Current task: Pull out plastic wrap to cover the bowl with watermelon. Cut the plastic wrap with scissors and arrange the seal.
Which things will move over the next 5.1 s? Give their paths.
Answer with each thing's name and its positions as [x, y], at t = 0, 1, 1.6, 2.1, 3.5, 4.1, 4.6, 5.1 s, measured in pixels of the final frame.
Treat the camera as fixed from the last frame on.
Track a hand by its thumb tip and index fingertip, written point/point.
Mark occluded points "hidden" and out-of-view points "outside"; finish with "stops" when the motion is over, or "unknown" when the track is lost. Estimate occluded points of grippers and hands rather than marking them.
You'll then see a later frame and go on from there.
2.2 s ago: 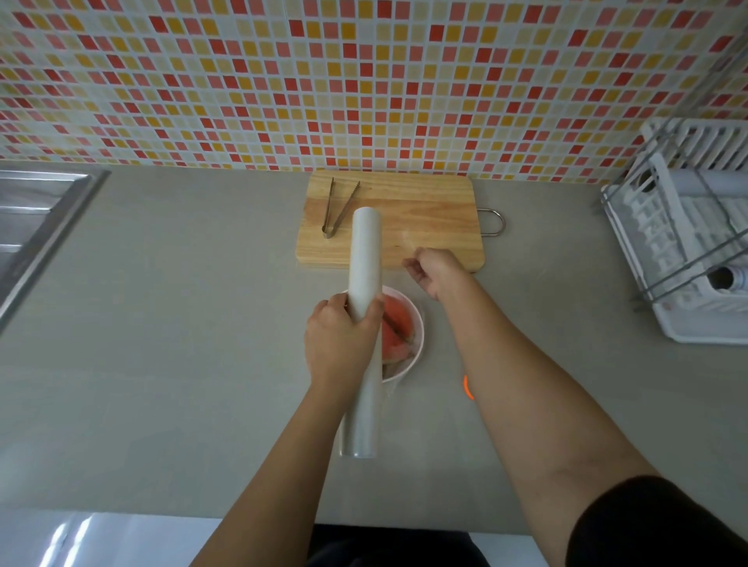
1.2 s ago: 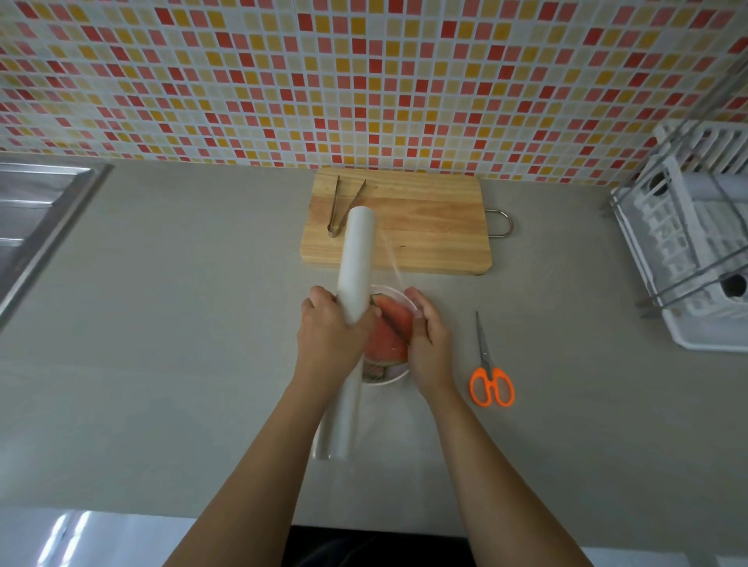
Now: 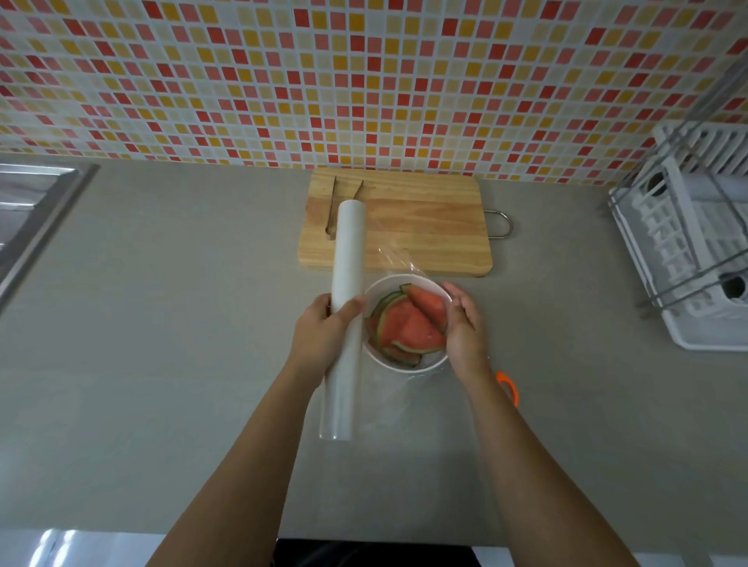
roll of plastic wrap: [345, 316] [343, 320] [337, 323] [324, 324] [322, 298] [319, 292] stops
white bowl of watermelon slices: [409, 323] [409, 323] [406, 323] [403, 322] [400, 298] stops
clear sheet of plastic wrap: [401, 324] [402, 326] [399, 326] [395, 327] [388, 302] stops
left hand: [359, 298]/[351, 306] [352, 297]/[348, 306] [359, 320]/[332, 324] [349, 349]/[323, 346] [323, 363]/[319, 380] [316, 363]/[313, 384] [307, 361]/[306, 383] [308, 362]/[309, 381]
right hand: [453, 301]/[439, 285] [480, 289]/[438, 281] [458, 300]/[437, 308] [456, 299]/[435, 306] [452, 275]/[432, 282] [452, 276]/[432, 279] [451, 276]/[433, 281] [473, 284]/[454, 292]

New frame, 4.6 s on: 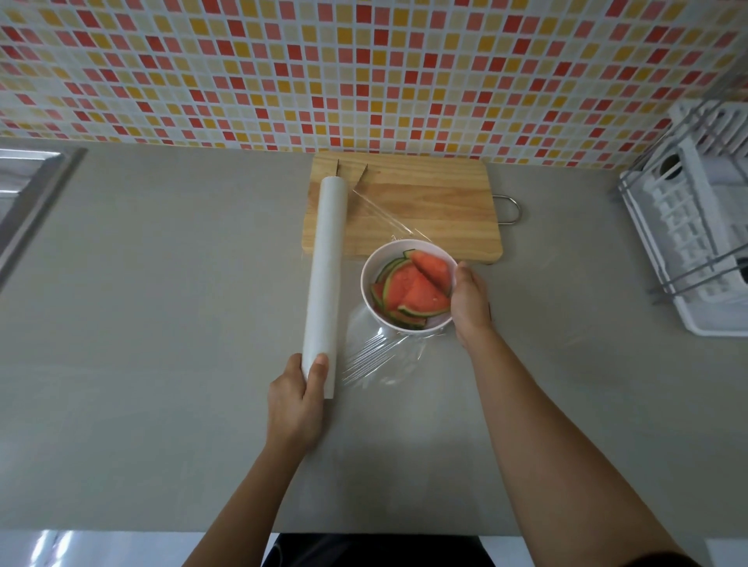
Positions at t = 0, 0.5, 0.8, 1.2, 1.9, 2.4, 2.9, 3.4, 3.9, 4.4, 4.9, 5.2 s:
orange-handled scissors: [518, 372] [518, 372] [507, 366] [497, 362] [359, 497] outside [305, 489] [302, 452] [303, 423] [303, 385] [300, 383] [301, 362]
left hand: [317, 353]/[315, 376] [319, 355]/[319, 374] [317, 356]/[315, 378] [317, 357]/[313, 380] [314, 354]/[317, 379] [314, 351]/[316, 381] [311, 350]/[319, 384] [310, 351]/[314, 383] [309, 356]/[315, 383] [308, 359]/[324, 376] [301, 355]/[315, 376] [300, 356]/[319, 371]
right hand: [462, 264]/[443, 270] [486, 272]/[465, 281] [502, 367]/[514, 362] [491, 351]/[495, 339] [352, 436]/[365, 417] [330, 486]/[343, 504] [316, 437]/[319, 447] [312, 429]/[318, 431] [317, 399]/[322, 406] [324, 362]/[329, 373] [320, 369]/[325, 382] [322, 344]/[325, 359]

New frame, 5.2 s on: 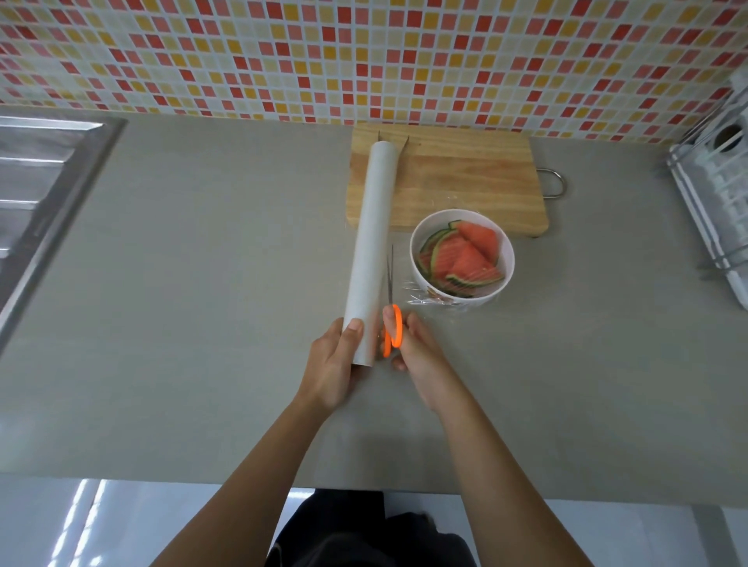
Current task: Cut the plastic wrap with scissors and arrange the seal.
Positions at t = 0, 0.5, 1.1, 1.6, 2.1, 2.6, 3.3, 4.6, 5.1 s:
roll of plastic wrap: [370, 250] [366, 259] [361, 261] [352, 263] [344, 270] [317, 278] [254, 271] stops
white bowl of watermelon slices: [462, 256] [462, 256] [462, 256] [462, 256] [462, 256] [462, 256] [462, 256] [462, 256] [451, 278]
orange-handled scissors: [393, 309] [384, 287] [380, 279] [370, 283] [371, 256] [360, 231] [310, 300] [324, 281] [324, 281]
clear sheet of plastic wrap: [450, 257] [450, 256] [448, 255] [446, 254] [447, 254] [444, 252] [444, 252] [444, 252] [451, 272]
left hand: [356, 320]/[370, 337] [347, 331]/[361, 340] [339, 329]/[355, 340] [335, 329]/[350, 339] [317, 337]/[337, 345] [280, 345]/[301, 353] [233, 328]/[250, 348] [366, 228]/[365, 255] [377, 217]/[414, 249]
right hand: [381, 307]/[381, 323] [371, 284]/[372, 311] [366, 273]/[362, 305] [358, 279]/[355, 312] [359, 246]/[358, 280] [348, 213]/[345, 247] [305, 304]/[320, 302] [529, 199]/[531, 218] [531, 263]/[478, 300]

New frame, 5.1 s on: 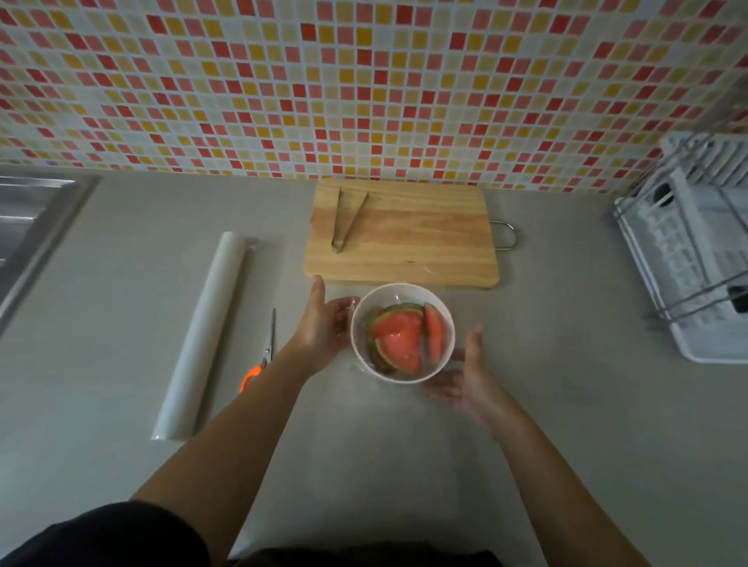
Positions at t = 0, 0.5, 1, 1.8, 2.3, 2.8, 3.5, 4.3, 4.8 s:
left hand: [329, 276]/[368, 304] [342, 283]/[346, 307] [376, 270]/[370, 304] [373, 272]/[364, 307] [361, 278]/[361, 299] [356, 276]/[360, 296] [354, 314]/[350, 290] [355, 312]/[354, 290] [359, 310]/[352, 290]
right hand: [474, 322]/[430, 355] [457, 295]/[448, 313] [446, 274]/[441, 295] [455, 288]/[454, 311] [459, 288]/[438, 295] [456, 289]/[438, 290] [477, 318]/[473, 301] [451, 250]/[395, 280] [488, 282]/[430, 279]

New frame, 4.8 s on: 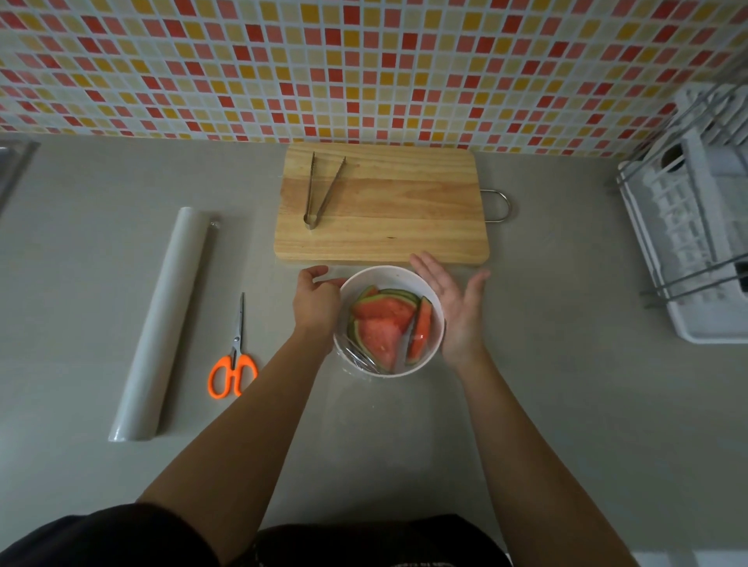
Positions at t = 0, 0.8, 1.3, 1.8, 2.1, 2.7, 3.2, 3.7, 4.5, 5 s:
white bowl of watermelon slices: [389, 321] [392, 338] [387, 328] stops
clear sheet of plastic wrap: [389, 321] [392, 338] [387, 327] [387, 325] [386, 325] [385, 322] [384, 322] [381, 324] stops
left hand: [335, 293]/[328, 270] [296, 296]/[333, 314] [344, 267]/[361, 298] [345, 295]/[343, 308] [338, 269]/[332, 302] [323, 262]/[334, 277] [352, 268]/[357, 286] [342, 255]/[352, 276] [338, 288]/[348, 287] [331, 289]/[330, 270]
right hand: [475, 264]/[412, 258] [432, 355]/[424, 333] [410, 260]/[397, 292] [395, 260]/[384, 273] [394, 258]/[384, 268] [395, 251]/[385, 262] [397, 259]/[388, 265] [394, 258]/[384, 264] [401, 278]/[390, 265] [423, 284]/[405, 253]

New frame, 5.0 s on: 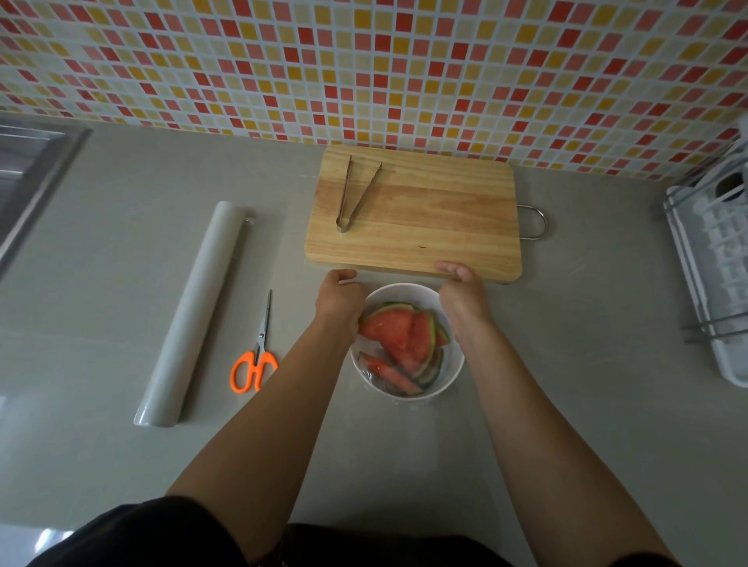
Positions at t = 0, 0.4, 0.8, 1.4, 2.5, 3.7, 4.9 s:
white bowl of watermelon slices: [407, 341] [407, 340] [405, 341] [406, 340] [406, 342] [421, 344] [404, 321]
clear sheet of plastic wrap: [407, 339] [407, 339] [405, 340] [406, 340] [406, 342] [421, 344] [404, 321]
left hand: [358, 294]/[358, 274] [325, 271]/[334, 275] [352, 285]/[386, 282] [356, 278]/[391, 301] [334, 278]/[370, 300] [354, 304]/[402, 303] [335, 288]/[375, 295]
right hand: [450, 298]/[434, 264] [481, 276]/[470, 260] [462, 276]/[412, 275] [450, 266]/[408, 302] [437, 253]/[414, 293] [488, 323]/[443, 314] [473, 295]/[430, 282]

